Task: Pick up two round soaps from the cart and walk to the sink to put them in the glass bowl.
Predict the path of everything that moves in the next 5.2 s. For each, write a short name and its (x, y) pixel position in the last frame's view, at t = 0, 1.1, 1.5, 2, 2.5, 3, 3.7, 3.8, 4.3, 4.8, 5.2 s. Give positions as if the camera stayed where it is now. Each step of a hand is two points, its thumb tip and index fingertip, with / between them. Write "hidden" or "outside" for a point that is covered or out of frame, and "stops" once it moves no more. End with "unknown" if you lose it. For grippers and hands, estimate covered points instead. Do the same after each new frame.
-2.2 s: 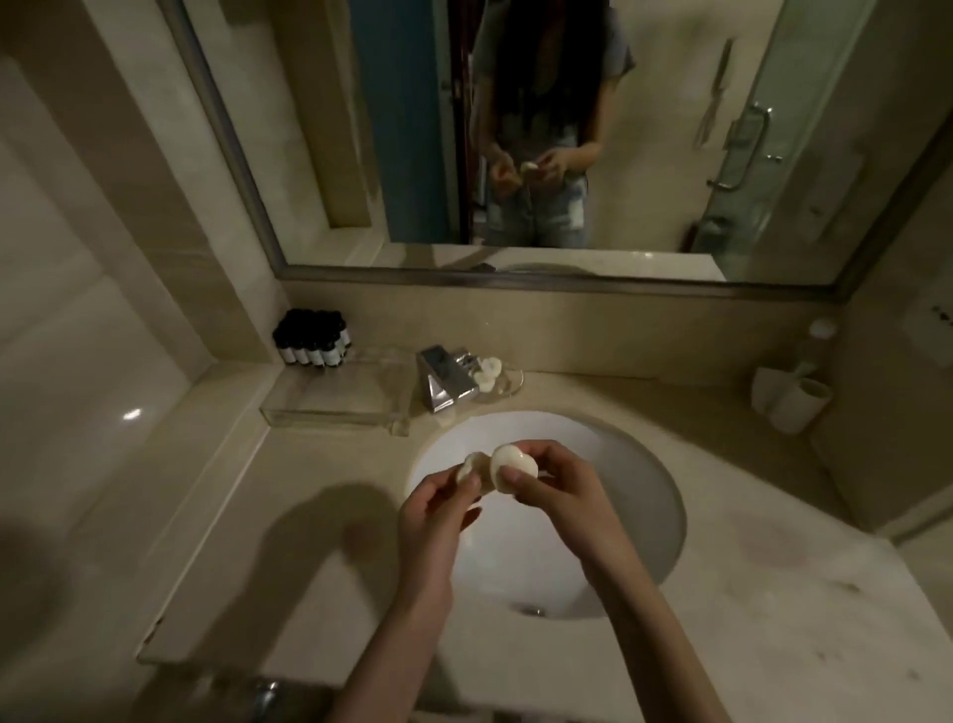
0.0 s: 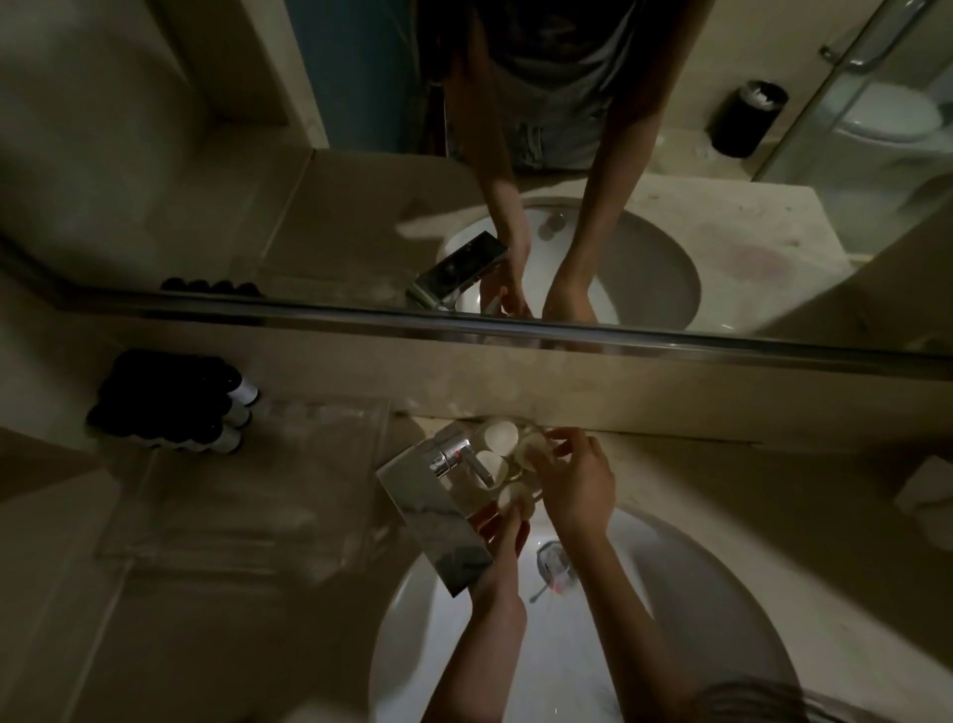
right hand: (536, 448)/(549, 438) (530, 491)/(528, 474) (528, 484)/(527, 468) (591, 625)/(584, 597) outside outside unknown

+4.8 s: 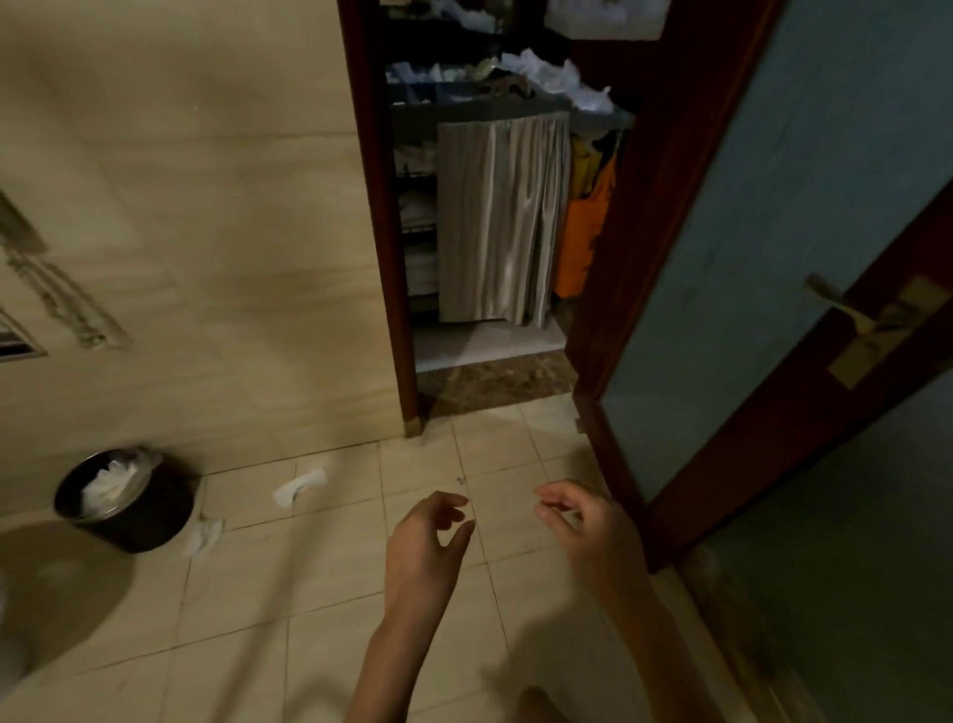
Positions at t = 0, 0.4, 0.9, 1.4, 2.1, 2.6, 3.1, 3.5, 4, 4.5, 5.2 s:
small round white soap: hidden hidden hidden (402, 101) (402, 101) (402, 101) (402, 101) (402, 101) (402, 103) (400, 96) (406, 81)
left hand: (473, 521)/(470, 503) (469, 416)/(468, 399) (497, 261)/(497, 253) (509, 221)/(509, 215) (463, 139)/(462, 134) (407, 89)/(403, 83) (398, 94)/(396, 89) (407, 104)/(400, 101) (410, 100)/(401, 94) (399, 85)/(403, 95) (399, 73)/(404, 84)
right hand: (538, 506)/(535, 495) (514, 395)/(511, 388) (522, 252)/(522, 249) (525, 222)/(524, 219) (472, 136)/(469, 131) (419, 92)/(416, 89) (416, 84)/(413, 81) (408, 85)/(406, 83) (408, 83)/(405, 82) (407, 83)/(404, 80) (404, 77)/(404, 74)

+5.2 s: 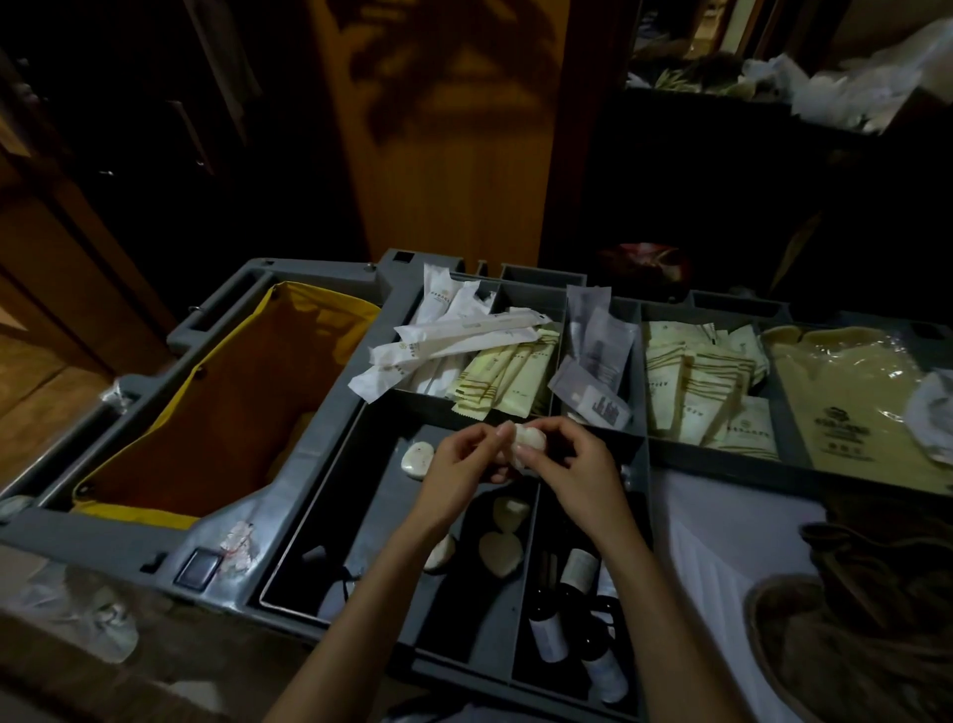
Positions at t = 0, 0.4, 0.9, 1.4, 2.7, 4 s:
small round white soap: (527, 443) (537, 436) (535, 437) (535, 436) (764, 689) hidden
small round white soap: (509, 513) (509, 513) (513, 514) (488, 481) (708, 551) hidden
left hand: (507, 428)/(516, 448) (498, 486)/(517, 460) (516, 527)/(530, 490) (516, 502)/(498, 464) (721, 565)/(726, 535) unknown
right hand: (515, 447)/(522, 433) (534, 437)/(544, 430) (530, 439)/(540, 429) (529, 437)/(539, 429) (772, 693)/(782, 681) unknown

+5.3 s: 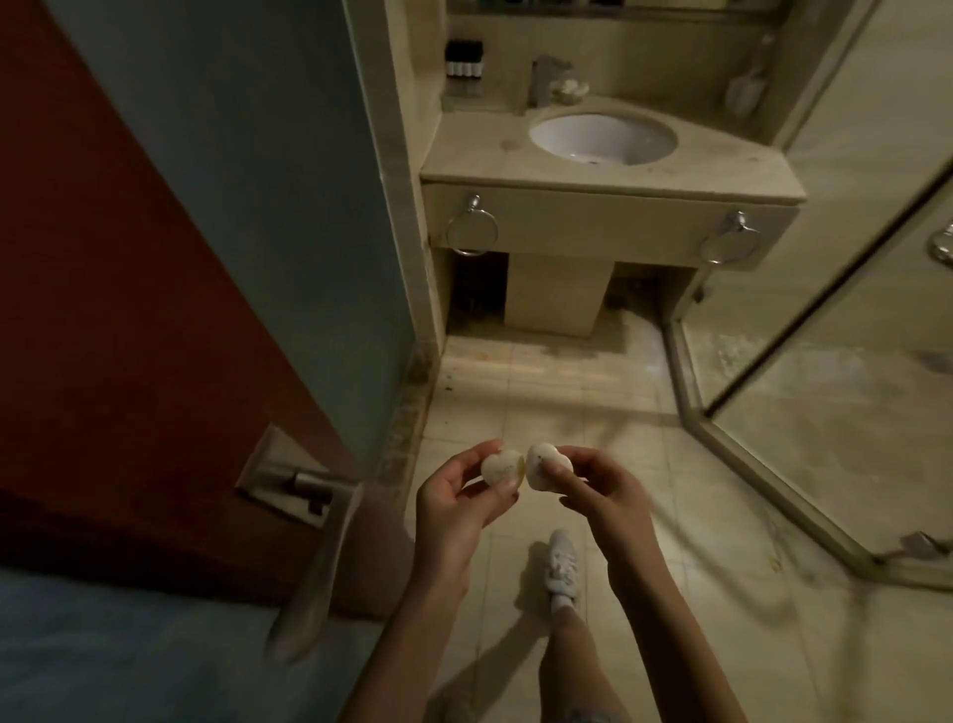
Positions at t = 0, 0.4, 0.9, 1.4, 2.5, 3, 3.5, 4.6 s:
small round white soap: (546, 465) (629, 275) (682, 223) (652, 120) (631, 64) (626, 67) (613, 82) (581, 90)
small round white soap: (503, 468) (592, 277) (653, 217) (626, 128) (613, 70) (609, 71) (599, 84) (579, 98)
left hand: (518, 482)/(502, 446) (605, 265)/(591, 252) (664, 204)/(658, 189) (633, 116)/(629, 106) (617, 57)/(614, 53) (613, 59)/(611, 55) (601, 75)/(599, 66) (581, 85)/(570, 94)
right hand: (547, 459)/(544, 451) (634, 262)/(631, 260) (687, 211)/(685, 208) (654, 108)/(653, 110) (634, 55)/(634, 50) (630, 56)/(629, 56) (614, 72)/(614, 70) (583, 79)/(584, 79)

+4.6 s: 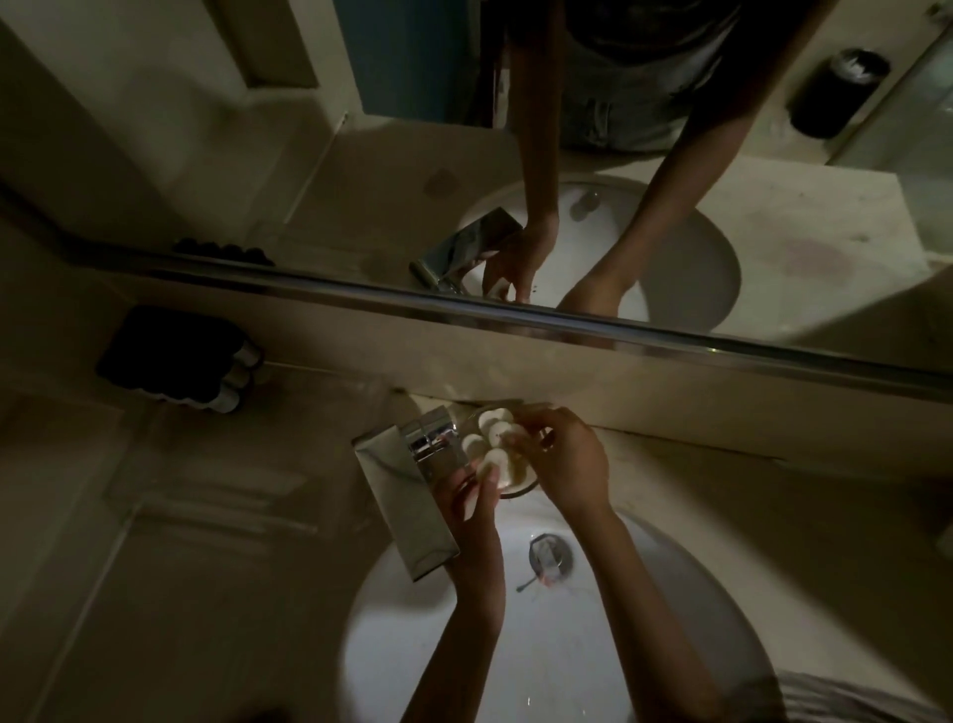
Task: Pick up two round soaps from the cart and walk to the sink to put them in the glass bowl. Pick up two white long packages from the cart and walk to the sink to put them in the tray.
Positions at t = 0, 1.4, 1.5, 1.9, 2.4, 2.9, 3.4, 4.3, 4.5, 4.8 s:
left hand: (494, 472)/(471, 464) (498, 466)/(474, 468) (510, 499)/(485, 486) (517, 658)/(508, 645) outside outside outside unknown
right hand: (509, 433)/(513, 420) (534, 444)/(542, 434) (547, 458)/(551, 449) (600, 624)/(598, 611) outside outside outside unknown

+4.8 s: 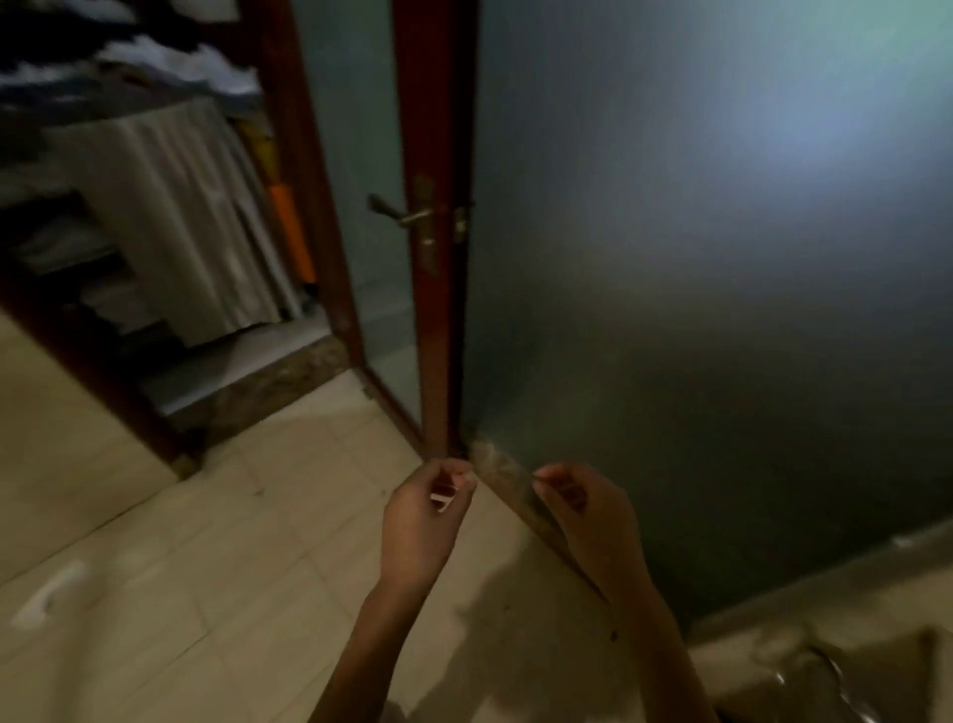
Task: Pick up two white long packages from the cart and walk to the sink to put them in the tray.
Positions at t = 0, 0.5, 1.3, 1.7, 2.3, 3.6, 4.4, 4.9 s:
left hand: (473, 482)/(476, 472) (206, 408)/(202, 396) (199, 273)/(199, 264) (226, 233)/(227, 226) (131, 192)/(135, 188) (68, 117)/(68, 114) (64, 96)/(65, 93) (39, 88)/(39, 85)
right hand: (538, 478)/(535, 481) (262, 385)/(258, 383) (224, 253)/(222, 250) (246, 217)/(240, 208) (153, 183)/(154, 184) (71, 107)/(66, 103) (70, 87)/(67, 84) (46, 85)/(43, 82)

